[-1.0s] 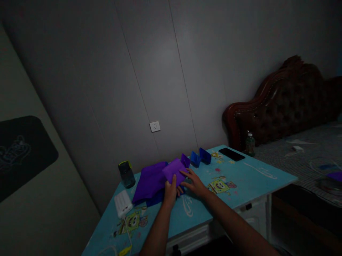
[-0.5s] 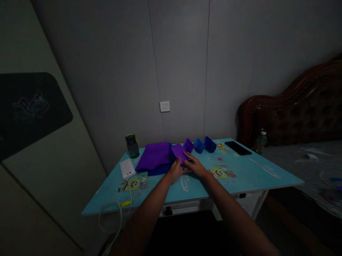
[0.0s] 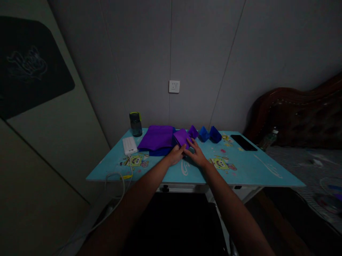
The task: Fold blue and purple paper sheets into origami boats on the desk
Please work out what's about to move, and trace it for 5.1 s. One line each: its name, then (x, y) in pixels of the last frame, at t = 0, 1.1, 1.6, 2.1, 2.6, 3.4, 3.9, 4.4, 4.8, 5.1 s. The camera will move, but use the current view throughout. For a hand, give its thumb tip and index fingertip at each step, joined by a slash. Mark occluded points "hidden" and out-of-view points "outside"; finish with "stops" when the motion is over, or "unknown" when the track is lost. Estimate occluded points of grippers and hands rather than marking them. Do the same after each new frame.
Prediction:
purple origami paper boat: (182, 138) (181, 136) (186, 136) (183, 136) (181, 137) (178, 138) (183, 138) (194, 157) (196, 163) (196, 163)
left hand: (186, 145)/(188, 143) (186, 144)/(188, 145) (180, 143)/(183, 147) (181, 140)/(183, 152) (180, 141)/(180, 152) (181, 141)/(187, 145) (181, 141)/(177, 134) (193, 154)/(189, 151) (194, 170)/(196, 165) (193, 172)/(195, 168)
right hand: (185, 151)/(187, 139) (186, 146)/(185, 149) (191, 142)/(188, 145) (187, 144)/(187, 150) (185, 146)/(184, 152) (184, 147)/(182, 159) (189, 144)/(187, 158) (201, 165)/(195, 157) (204, 174)/(197, 167) (204, 173)/(197, 169)

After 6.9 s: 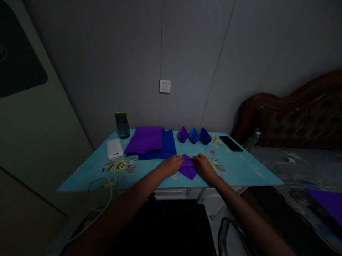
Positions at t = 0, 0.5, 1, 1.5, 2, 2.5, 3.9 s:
purple origami paper boat: (188, 167) (189, 167) (192, 167) (185, 154) (185, 168) (185, 172) (185, 168)
left hand: (183, 165)/(186, 163) (188, 169)/(188, 163) (186, 162)/(188, 161) (188, 159)/(189, 156) (187, 174)/(191, 174) (181, 182)/(187, 172) (177, 171)/(183, 169)
right hand: (194, 161)/(189, 159) (194, 166)/(190, 162) (195, 166)/(198, 155) (183, 170)/(185, 152) (193, 177)/(184, 167) (191, 185)/(182, 172) (190, 167)/(193, 166)

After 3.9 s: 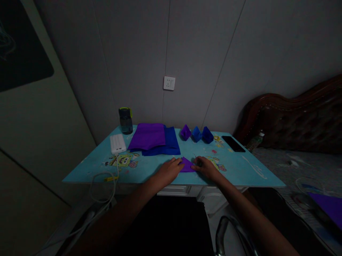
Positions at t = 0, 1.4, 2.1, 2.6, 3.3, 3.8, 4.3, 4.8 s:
purple origami paper boat: (186, 166) (190, 162) (173, 133) (169, 140) (172, 138) (173, 139) (172, 140) (172, 144)
left hand: (178, 168)/(185, 166) (186, 169)/(186, 162) (172, 140)/(174, 128) (171, 147)/(170, 132) (167, 140)/(167, 131) (170, 144)/(171, 136) (173, 145)/(172, 139) (173, 146)/(171, 143)
right hand: (191, 165)/(194, 164) (196, 164)/(192, 159) (171, 139)/(172, 130) (172, 146)/(170, 137) (180, 145)/(176, 136) (182, 146)/(175, 138) (175, 143)/(180, 133) (174, 143)/(173, 141)

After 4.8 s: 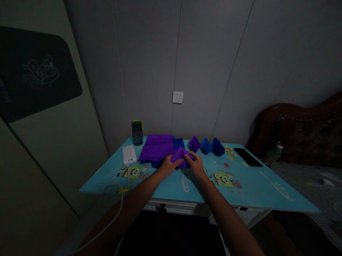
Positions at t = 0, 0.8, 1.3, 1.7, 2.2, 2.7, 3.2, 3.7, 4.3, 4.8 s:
purple origami paper boat: (182, 157) (183, 163) (184, 166) (183, 166) (182, 165) (188, 162) (192, 162) (189, 168) (195, 171) (195, 165)
left hand: (183, 159)/(181, 156) (182, 163)/(181, 158) (184, 164)/(183, 160) (184, 165)/(182, 162) (183, 161)/(181, 161) (183, 159)/(180, 159) (187, 166)/(188, 160) (192, 168)/(194, 166) (200, 166)/(200, 172) (198, 170)/(196, 172)
right hand: (184, 156)/(183, 154) (184, 159)/(184, 160) (182, 161)/(182, 161) (184, 159)/(184, 162) (184, 156)/(184, 160) (202, 149)/(197, 154) (212, 151)/(206, 155) (209, 150)/(203, 156) (210, 150)/(204, 155) (206, 147)/(203, 153)

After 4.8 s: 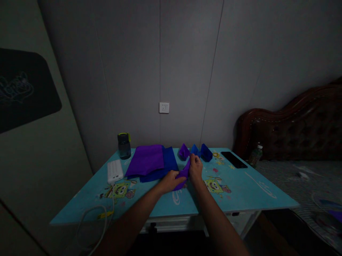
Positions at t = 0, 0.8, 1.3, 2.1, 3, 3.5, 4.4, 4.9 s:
purple origami paper boat: (184, 174) (179, 166) (181, 161) (177, 154) (167, 161) (173, 159) (169, 159) (182, 155)
left hand: (187, 179)/(186, 181) (183, 172)/(182, 175) (182, 173)/(184, 178) (180, 170)/(182, 177) (174, 165)/(174, 165) (174, 170)/(175, 168) (172, 160)/(170, 161) (183, 155)/(183, 162)
right hand: (193, 154)/(190, 161) (184, 157)/(177, 161) (183, 158)/(176, 163) (179, 160)/(175, 168) (177, 161)/(173, 160) (177, 162)/(174, 160) (175, 168)/(177, 157) (188, 172)/(183, 169)

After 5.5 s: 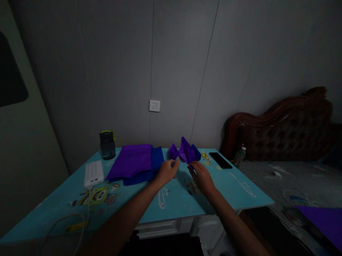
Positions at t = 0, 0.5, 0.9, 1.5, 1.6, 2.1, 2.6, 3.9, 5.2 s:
purple origami paper boat: (185, 153) (209, 151) (207, 151) (206, 153) (206, 153) (207, 155) (206, 155) stops
left hand: (180, 161)/(179, 167) (172, 171)/(172, 177) (178, 169)/(178, 174) (205, 164)/(208, 158) (208, 165)/(210, 158) (209, 165)/(207, 156) (210, 166)/(204, 160) (207, 162)/(206, 161) (201, 162)/(201, 156)
right hand: (190, 168)/(187, 165) (210, 156)/(210, 156) (208, 155)/(208, 154) (208, 164)/(206, 161) (210, 166)/(206, 162) (213, 158)/(209, 156) (210, 156)/(209, 157) (214, 159)/(213, 159) (205, 167)/(204, 158)

